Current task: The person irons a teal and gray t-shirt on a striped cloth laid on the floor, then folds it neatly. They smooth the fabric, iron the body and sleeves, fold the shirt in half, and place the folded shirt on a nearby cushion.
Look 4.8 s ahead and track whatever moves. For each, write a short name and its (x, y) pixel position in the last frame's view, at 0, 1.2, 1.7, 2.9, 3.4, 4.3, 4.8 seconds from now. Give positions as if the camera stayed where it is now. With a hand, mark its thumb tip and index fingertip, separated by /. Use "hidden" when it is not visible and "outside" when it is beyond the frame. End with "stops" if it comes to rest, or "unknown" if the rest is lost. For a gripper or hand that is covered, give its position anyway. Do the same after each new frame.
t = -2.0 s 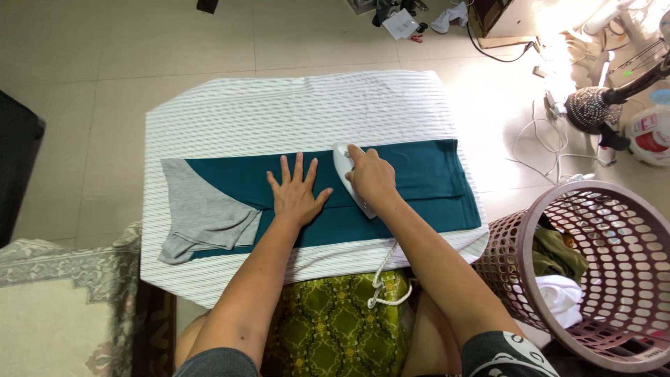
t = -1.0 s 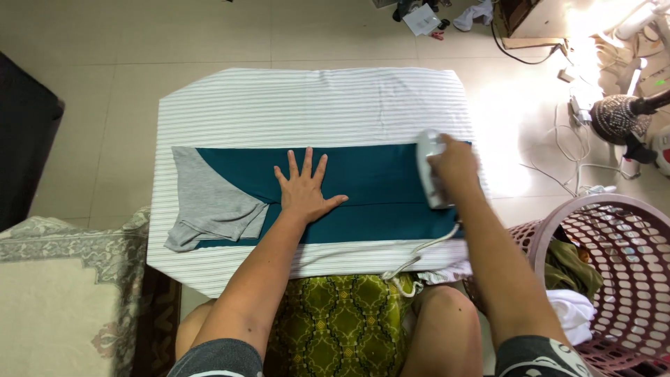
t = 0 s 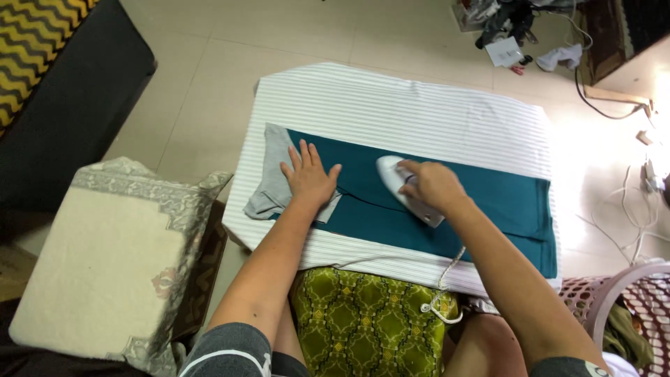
white electric iron: (408, 191) (297, 148) (298, 150) (291, 195) (287, 216) (305, 184) (372, 182)
teal and gray t-shirt: (403, 203) (403, 203) (390, 194) (384, 206) (387, 207) (399, 204) (399, 204)
left hand: (338, 166)/(309, 144) (298, 171)/(269, 158) (274, 183)/(261, 173) (280, 237)/(284, 224) (260, 229)/(244, 220) (285, 197)/(274, 171) (329, 179)/(323, 149)
right hand: (401, 192)/(400, 166) (290, 153)/(279, 131) (291, 155)/(281, 134) (289, 204)/(272, 185) (286, 225)/(266, 210) (298, 184)/(292, 159) (365, 176)/(369, 153)

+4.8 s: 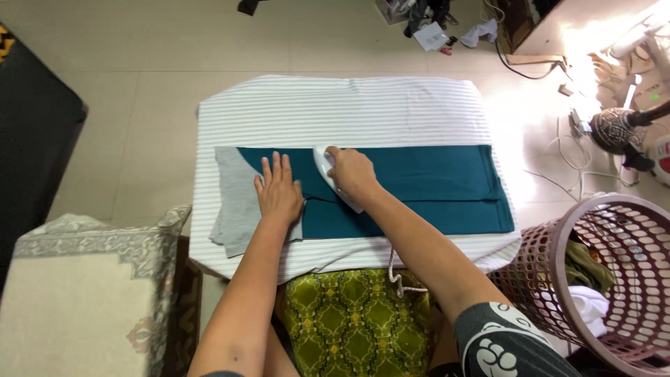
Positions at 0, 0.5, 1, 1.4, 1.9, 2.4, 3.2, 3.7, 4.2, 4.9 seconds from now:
white electric iron: (337, 178) (418, 174) (481, 179) (450, 175) (482, 186) (433, 183) (432, 194) (349, 244) (368, 297) (378, 305)
left hand: (295, 183)/(283, 155) (316, 185)/(293, 159) (315, 185)/(292, 159) (375, 183)/(364, 157) (434, 187)/(422, 160) (370, 176)/(348, 151) (348, 201)/(326, 173) (302, 229)/(280, 201) (313, 273)/(293, 244) (312, 283)/(298, 253)
right hand: (329, 174)/(329, 151) (413, 165)/(420, 142) (480, 168)/(494, 152) (453, 163)/(462, 143) (487, 173)/(497, 155) (434, 175)/(441, 151) (435, 188)/(447, 152) (367, 252)/(366, 244) (382, 319)/(380, 304) (407, 330)/(393, 309)

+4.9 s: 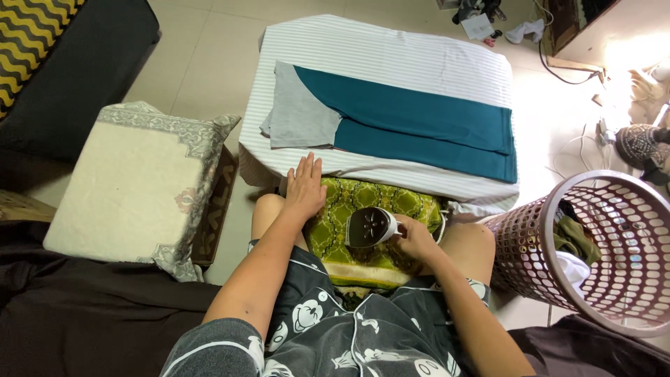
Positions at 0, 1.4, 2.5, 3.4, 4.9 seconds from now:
teal and gray t-shirt: (389, 121) (392, 123) (393, 118) (391, 119) (375, 123)
left hand: (324, 187)/(317, 159) (278, 139)/(281, 132) (304, 97)/(298, 75) (267, 128)/(259, 128) (448, 136)/(445, 114)
right hand: (395, 239)/(387, 219) (334, 140)/(324, 133) (320, 101)/(331, 79) (298, 135)/(308, 102) (470, 138)/(492, 130)

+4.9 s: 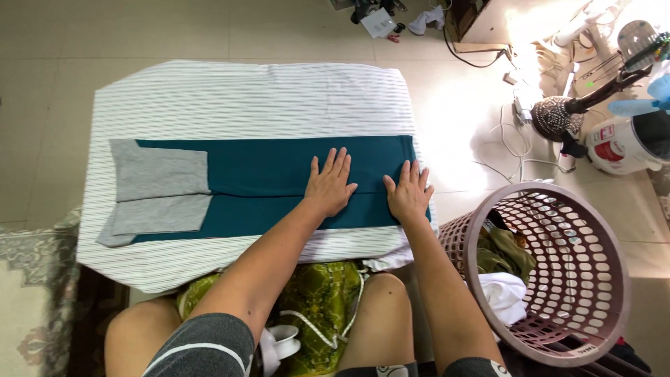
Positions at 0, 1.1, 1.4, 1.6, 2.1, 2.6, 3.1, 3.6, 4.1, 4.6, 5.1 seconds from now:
teal and gray t-shirt: (265, 186) (248, 181) (239, 187) (237, 185) (239, 185) (237, 185) (239, 183) (241, 186) (223, 183) (199, 177) (191, 184)
left hand: (355, 185)/(348, 156) (325, 144)/(341, 151) (304, 170)/(306, 158) (295, 171)/(293, 152) (287, 180)/(271, 156) (295, 155)/(296, 141) (303, 202)/(300, 171) (308, 190)/(301, 164) (308, 160)/(313, 159) (196, 155)/(200, 139) (147, 175)/(152, 158)
right hand: (384, 177)/(409, 161) (338, 172)/(350, 134) (309, 182)/(315, 170) (315, 183)/(329, 156) (302, 211)/(328, 161) (296, 209)/(320, 157) (300, 222)/(323, 166) (330, 177)/(358, 153) (299, 177)/(322, 146) (205, 175)/(213, 145) (171, 222)/(185, 167)

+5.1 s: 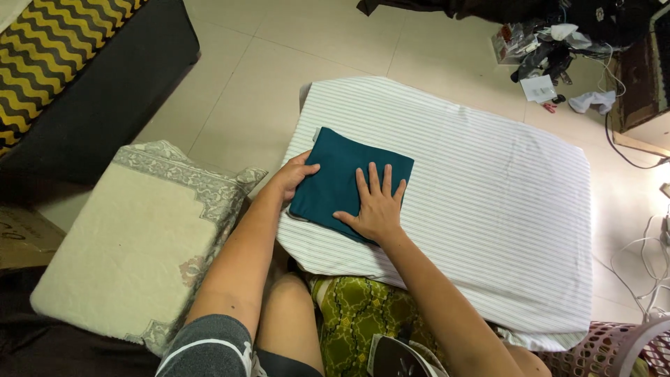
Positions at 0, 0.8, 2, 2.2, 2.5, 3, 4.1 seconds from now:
teal and gray t-shirt: (351, 185) (352, 183) (328, 194) (318, 207) (320, 207) (240, 238) (153, 285)
left hand: (321, 165)/(323, 150) (312, 168)/(294, 147) (313, 156)/(328, 151) (293, 175)/(320, 159) (287, 174)/(317, 156) (201, 263)/(199, 234) (121, 313)/(115, 303)
right hand: (334, 215)/(361, 171) (331, 228)/(350, 185) (306, 218)/(297, 166) (298, 237)/(309, 193) (360, 209)/(354, 195) (253, 242)/(242, 212) (196, 263)/(192, 229)

